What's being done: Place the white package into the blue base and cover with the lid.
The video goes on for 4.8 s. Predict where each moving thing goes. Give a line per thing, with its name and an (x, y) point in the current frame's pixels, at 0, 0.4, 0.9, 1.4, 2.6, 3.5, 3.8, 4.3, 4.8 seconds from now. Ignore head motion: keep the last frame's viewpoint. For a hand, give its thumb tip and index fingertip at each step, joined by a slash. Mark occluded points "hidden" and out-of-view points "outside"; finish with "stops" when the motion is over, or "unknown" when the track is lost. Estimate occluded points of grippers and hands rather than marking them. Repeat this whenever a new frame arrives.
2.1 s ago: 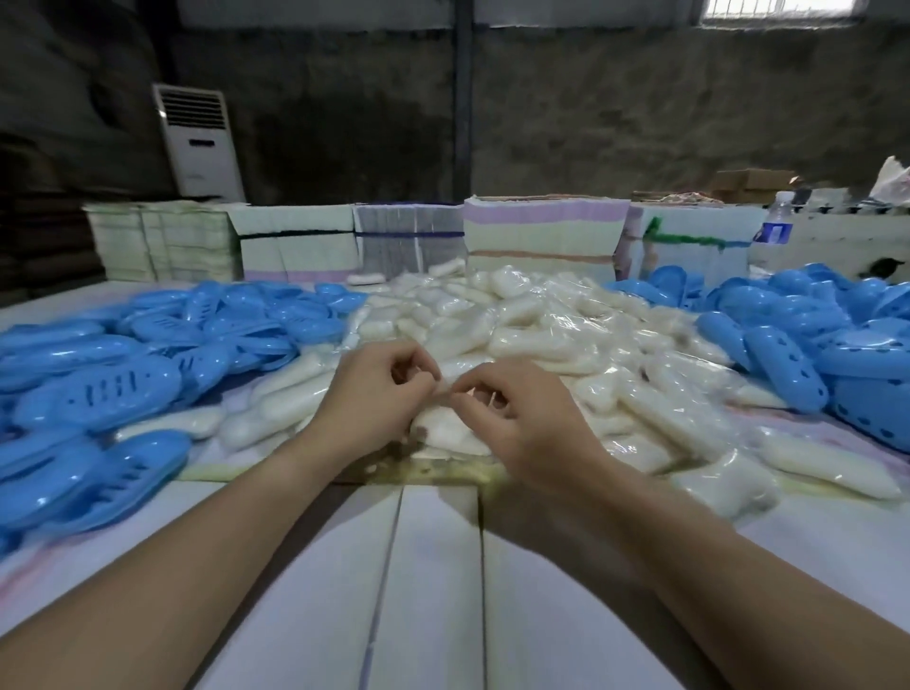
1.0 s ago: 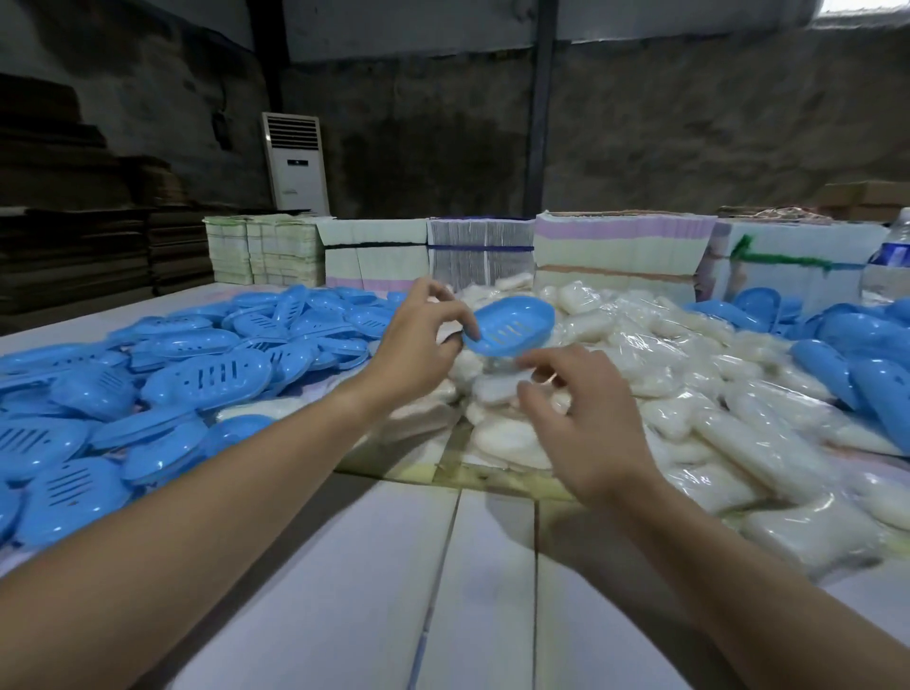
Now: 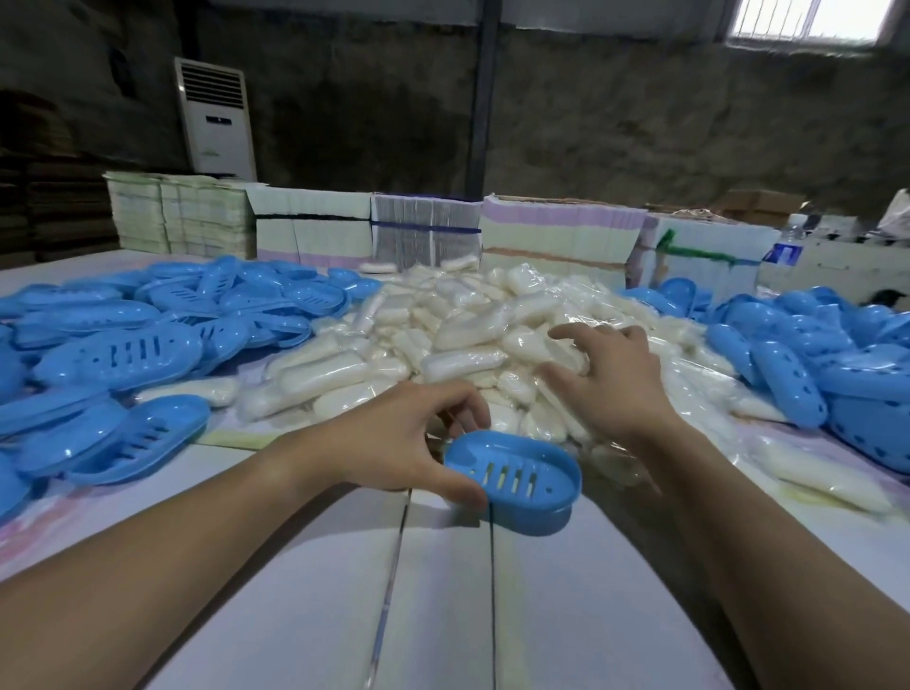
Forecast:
blue slotted soap dish base: (512, 471) (507, 446) (483, 436) (489, 422) (516, 411) (524, 412) (524, 414) (504, 413) (499, 416)
white wrapped soap bar: (542, 349) (566, 381) (480, 416) (486, 404) (526, 395) (537, 399) (537, 399) (507, 396) hidden
blue perforated soap dish lid: (789, 381) (789, 381) (789, 381) (789, 381) (789, 381) (808, 358) (818, 311) (550, 360) (507, 387)
left hand: (485, 498)/(487, 434) (493, 474)/(478, 401) (483, 454)/(474, 401) (495, 432)/(481, 363) (493, 437)/(491, 384) (493, 454)/(496, 375) (494, 454)/(492, 379) (498, 443)/(486, 361) (494, 430)/(469, 352)
right hand: (543, 358)/(550, 326) (575, 388)/(566, 351) (513, 422)/(506, 382) (532, 409)/(525, 395) (757, 379)/(794, 370) (763, 388)/(824, 385) (755, 342)/(815, 324) (544, 409)/(534, 346) (528, 435)/(510, 365)

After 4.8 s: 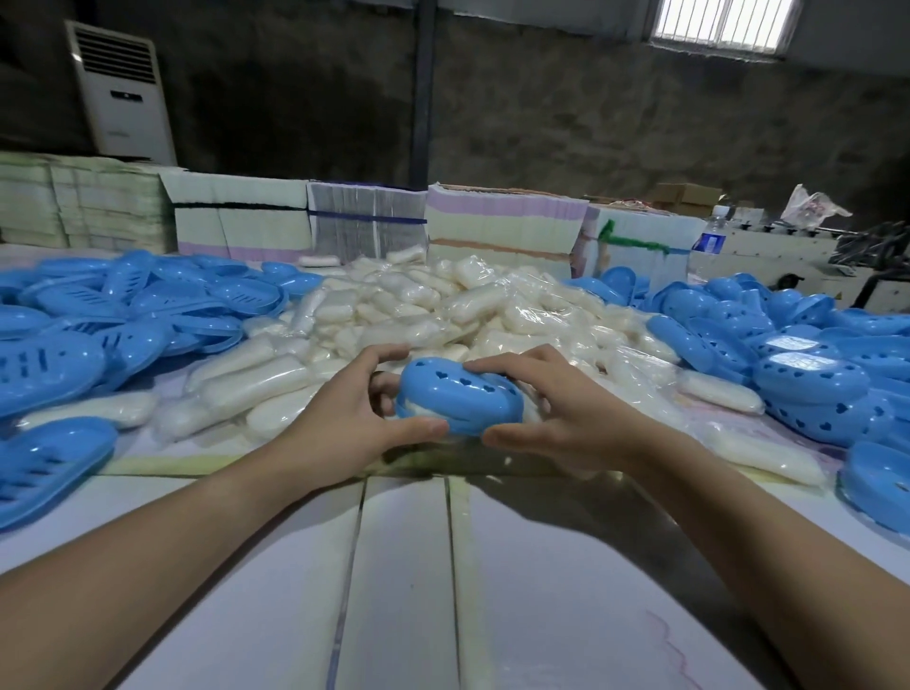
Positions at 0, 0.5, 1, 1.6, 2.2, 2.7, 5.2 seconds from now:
blue slotted soap dish base: (452, 420) (441, 413) (440, 373) (427, 357) (442, 375) (474, 365) hidden
blue perforated soap dish lid: (459, 394) (460, 394) (460, 360) (449, 343) (446, 357) (477, 341) hidden
left hand: (447, 433)/(418, 351) (444, 402)/(434, 371) (432, 370)/(432, 352) (412, 334)/(448, 344) (423, 345)/(457, 349) (459, 401)/(460, 339) unknown
right hand: (483, 436)/(461, 363) (473, 425)/(455, 368) (456, 398)/(459, 326) (452, 370)/(455, 309) (443, 386)/(441, 330) (491, 397)/(476, 350) unknown

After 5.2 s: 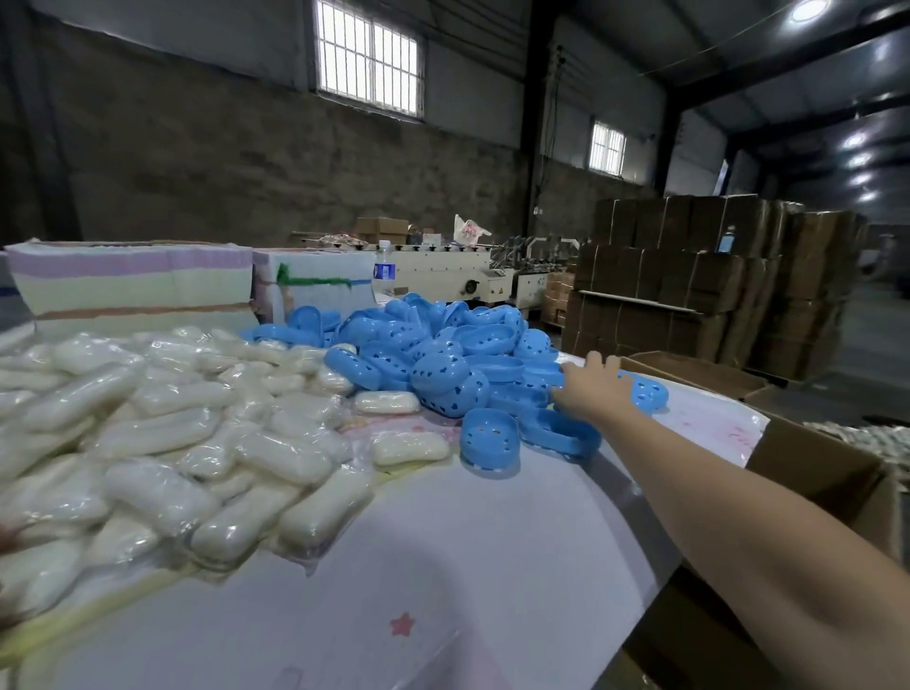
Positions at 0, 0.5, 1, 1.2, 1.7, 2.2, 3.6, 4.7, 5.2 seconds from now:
white wrapped soap bar: (156, 431) (156, 431) (156, 431) (156, 431) (156, 431) (156, 431) (20, 523) outside outside

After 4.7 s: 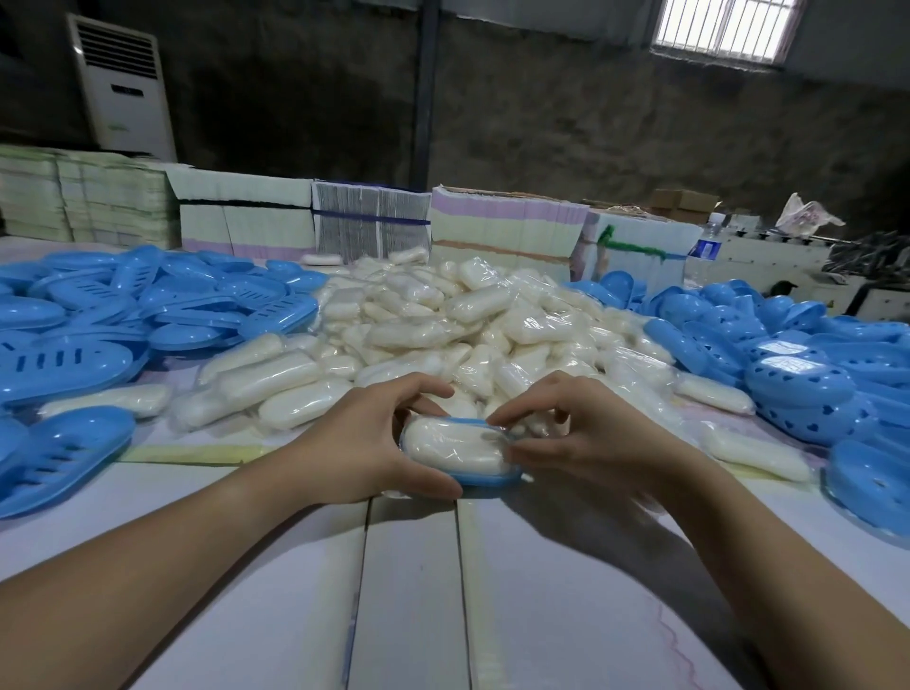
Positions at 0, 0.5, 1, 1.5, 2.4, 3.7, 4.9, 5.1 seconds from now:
blue slotted soap dish base: (466, 467) (463, 462) (475, 458) (484, 457) (447, 409) (441, 359) (446, 380) (447, 385)
white wrapped soap bar: (458, 447) (459, 445) (461, 444) (466, 443) (423, 398) hidden hidden hidden
blue perforated soap dish lid: (798, 380) (798, 380) (798, 380) (773, 336) (478, 368) (440, 334) (447, 357) (451, 363)
left hand: (456, 499)/(460, 397) (458, 499)/(460, 399) (457, 509)/(465, 401) (463, 517)/(467, 392) (461, 448)/(438, 359) (411, 322)/(436, 333) (431, 351)/(450, 346) (440, 364)/(454, 352)
right hand: (508, 448)/(489, 419) (511, 431)/(498, 406) (759, 383)/(781, 354) (716, 358)/(753, 332) (473, 401)/(465, 350) (456, 360)/(448, 316) (473, 374)/(441, 337) (472, 381)/(442, 340)

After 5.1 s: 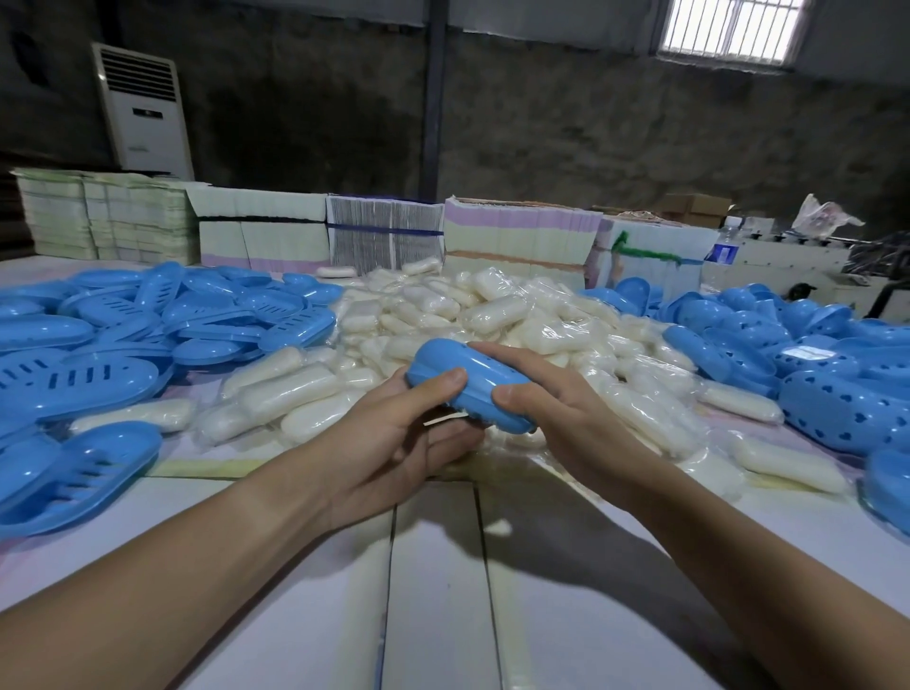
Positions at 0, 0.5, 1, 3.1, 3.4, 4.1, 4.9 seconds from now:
blue slotted soap dish base: (469, 397) (467, 383) (484, 386) outside outside hidden hidden
blue perforated soap dish lid: (476, 376) (473, 362) (484, 360) outside outside hidden hidden
blue slotted soap dish base: (297, 329) (297, 329) (297, 329) (297, 329) (297, 329) (297, 329) (335, 290)
left hand: (463, 376)/(475, 363) (448, 350)/(464, 340) (456, 399)/(455, 346) unknown
right hand: (496, 393)/(464, 352) (470, 416)/(481, 341) (500, 401)/(501, 349) unknown

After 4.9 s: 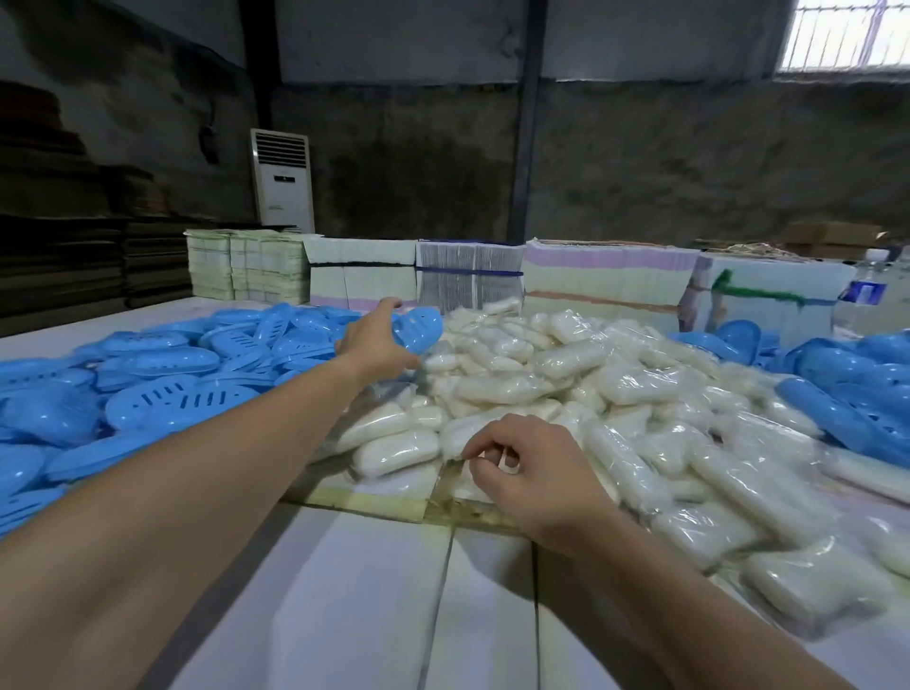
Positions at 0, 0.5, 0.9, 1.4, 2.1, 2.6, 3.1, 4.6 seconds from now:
blue slotted soap dish base: (414, 330) (450, 403) (499, 460) (498, 477) (486, 440) (479, 423) (484, 437) (485, 463)
white wrapped soap bar: (503, 387) (503, 387) (503, 387) (491, 391) (492, 414) (473, 416) (475, 428) (488, 455)
left hand: (419, 364)/(399, 306) (488, 437)/(451, 353) (498, 499)/(495, 414) (489, 524)/(495, 433) (509, 481)/(474, 395) (490, 460)/(465, 386) (495, 479)/(469, 396) (497, 502)/(491, 415)
right hand: (474, 461)/(459, 461) (535, 430)/(516, 419) (532, 407)/(532, 346) (498, 399)/(501, 365) (505, 378)/(525, 379) (499, 405)/(498, 380) (500, 434)/(499, 401) outside

